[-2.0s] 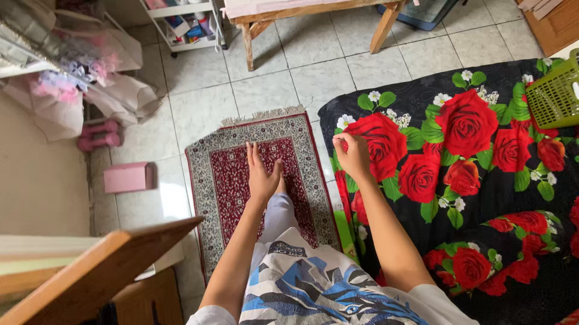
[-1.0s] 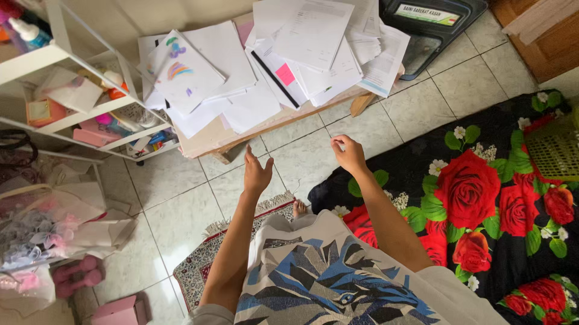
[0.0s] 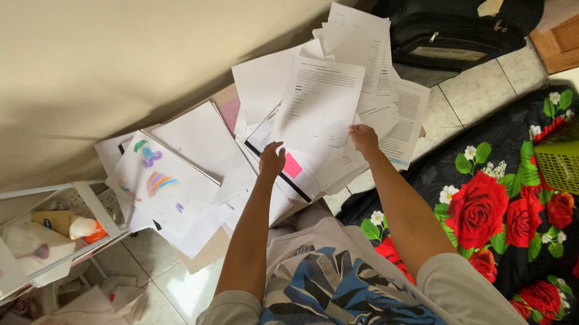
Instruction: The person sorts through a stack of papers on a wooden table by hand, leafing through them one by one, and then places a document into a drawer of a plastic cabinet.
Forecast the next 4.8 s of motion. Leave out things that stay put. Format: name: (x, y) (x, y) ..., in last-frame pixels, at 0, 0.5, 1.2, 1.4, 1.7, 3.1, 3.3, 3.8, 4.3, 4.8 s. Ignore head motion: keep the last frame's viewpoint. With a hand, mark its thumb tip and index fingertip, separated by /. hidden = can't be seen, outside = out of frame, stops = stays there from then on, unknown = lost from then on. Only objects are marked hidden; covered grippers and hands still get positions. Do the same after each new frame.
stack of printed forms: (318, 108) (322, 124) (309, 154) (310, 158) (313, 164) (211, 188) (194, 177) (225, 192) (242, 178) (250, 179)
printed form sheet: hidden hidden hidden hidden hidden (287, 168) (286, 168) (237, 179) hidden hidden
printed form sheet: hidden hidden hidden hidden hidden (306, 109) (306, 109) (306, 109) (308, 114) (319, 120)
left hand: (284, 149)/(282, 141) (288, 147)/(279, 135) (277, 186)/(274, 177) (268, 191)/(265, 183) (268, 194)/(265, 186) (180, 198)/(178, 198) (167, 189)/(170, 194) (202, 184)/(213, 179) (214, 178)/(214, 175) (216, 164)/(218, 166)
right hand: (348, 133)/(349, 131) (354, 118)/(364, 118) (337, 136)/(344, 122) (293, 129)/(287, 114) (278, 120)/(271, 105) (281, 126)/(284, 123) (276, 146)/(277, 143) (201, 153)/(206, 148) (263, 110)/(264, 102) (291, 92)/(296, 76)

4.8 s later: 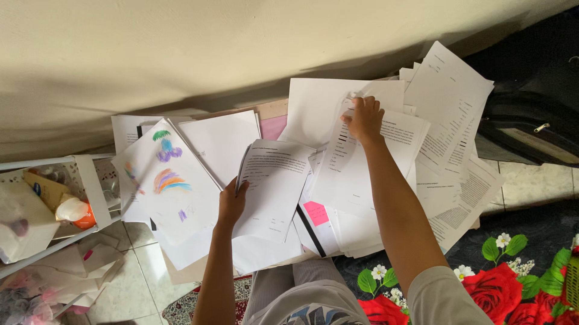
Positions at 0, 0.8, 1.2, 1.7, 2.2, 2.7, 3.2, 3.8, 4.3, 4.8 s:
stack of printed forms: (271, 190) (275, 195) (256, 192) (281, 201) (278, 198) (277, 195) (268, 203) (264, 209) (230, 215) (258, 214)
printed form sheet: (369, 162) (358, 184) (285, 224) hidden hidden hidden hidden hidden hidden hidden
printed form sheet: hidden hidden (376, 159) (376, 159) (373, 160) (362, 163) (287, 222) hidden hidden hidden
left hand: (247, 183)/(248, 183) (250, 191)/(248, 192) (249, 196)/(248, 190) (258, 196)/(257, 199) (256, 191)/(253, 195) (255, 192)/(253, 195) (250, 197)/(251, 198) (241, 216)/(242, 212) (217, 232)/(205, 221) (242, 233)/(231, 226)
right hand: (343, 119)/(355, 103) (339, 137)/(344, 125) (278, 181)/(279, 173) (309, 135)/(314, 127) (349, 132)/(373, 103) (360, 121)/(374, 101) (278, 188)/(288, 176) (290, 186)/(315, 160) (271, 206)/(275, 190) (277, 216)/(284, 203)

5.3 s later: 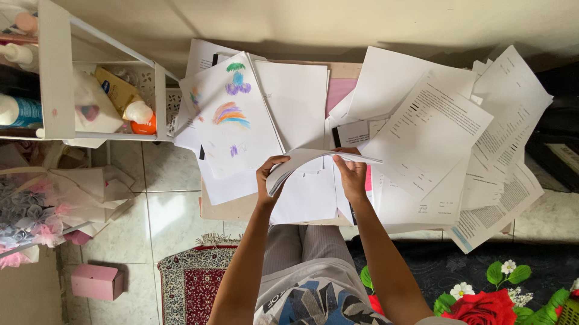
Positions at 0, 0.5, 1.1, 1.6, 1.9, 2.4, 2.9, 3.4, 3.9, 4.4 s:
stack of printed forms: (317, 157) (312, 161) (306, 164) (308, 164) (309, 164) (289, 156) (303, 165) (312, 153) (313, 158) (324, 147)
printed form sheet: (427, 137) (427, 137) (418, 141) (427, 142) (401, 158) (342, 184) hidden hidden hidden hidden
left hand: (291, 169)/(289, 160) (291, 162)/(290, 161) (289, 164)/(284, 166) (291, 165)/(285, 166) (291, 163)/(286, 166) (277, 154)/(285, 157) (288, 171)/(284, 168) (285, 174)/(283, 168) (293, 165)/(268, 145) (288, 154)/(284, 149)
right hand: (333, 157)/(337, 154) (337, 155)/(342, 155) (461, 145)/(473, 151) (472, 146)/(480, 144) (442, 161)/(447, 156) (380, 152)/(383, 140) (334, 151)/(341, 146) (342, 156)/(344, 146) (333, 158)/(335, 153) (336, 152)/(340, 143)

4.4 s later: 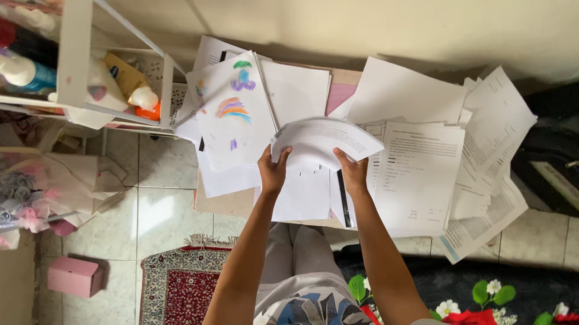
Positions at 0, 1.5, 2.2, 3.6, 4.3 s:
stack of printed forms: (324, 144) outside outside outside outside
left hand: (289, 148)/(285, 143) outside outside outside outside
right hand: (335, 149)/(339, 142) outside outside outside outside

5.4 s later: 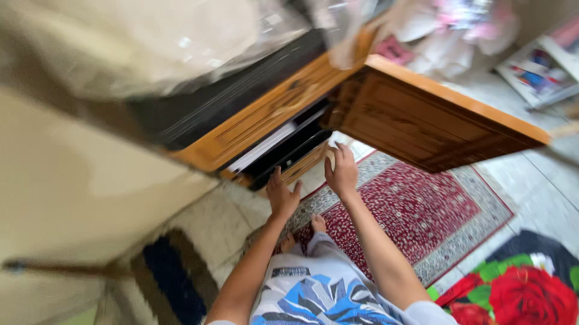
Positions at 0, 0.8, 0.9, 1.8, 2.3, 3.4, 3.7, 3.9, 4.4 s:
left hand: (300, 181)/(278, 166) (527, 269)/(532, 228) (558, 278)/(568, 243) outside outside outside outside outside outside
right hand: (329, 158)/(332, 148) (568, 306)/outside outside outside outside outside outside outside outside

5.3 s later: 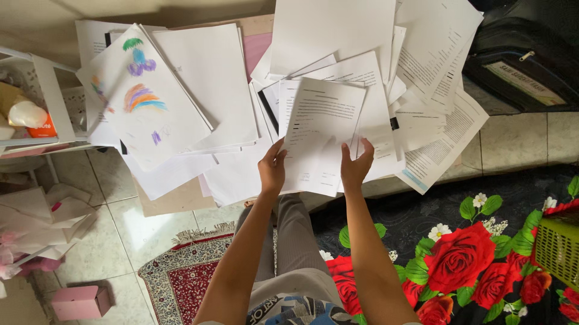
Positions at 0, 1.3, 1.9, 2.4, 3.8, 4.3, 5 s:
printed form sheets: (321, 135) (224, 155) (225, 153) (195, 153) (233, 154) (240, 153) (252, 157)
printed form sheet: hidden (324, 136) (325, 133) (245, 151) hidden hidden hidden
printed form sheets: hidden hidden hidden (350, 120) (341, 122) (331, 132) (242, 159)
left hand: (283, 151)/(281, 140) (194, 169)/(193, 171) (194, 170)/(196, 169) (184, 170)/(196, 166) (208, 175)/(206, 170) (219, 179)/(210, 174) (225, 169)/(227, 173)
right hand: (343, 145)/(363, 139) (337, 154)/(360, 151) (346, 152)/(359, 148) (276, 160)/(277, 150) (359, 143)/(389, 136) (365, 156)/(373, 145) (287, 164)/(287, 171)

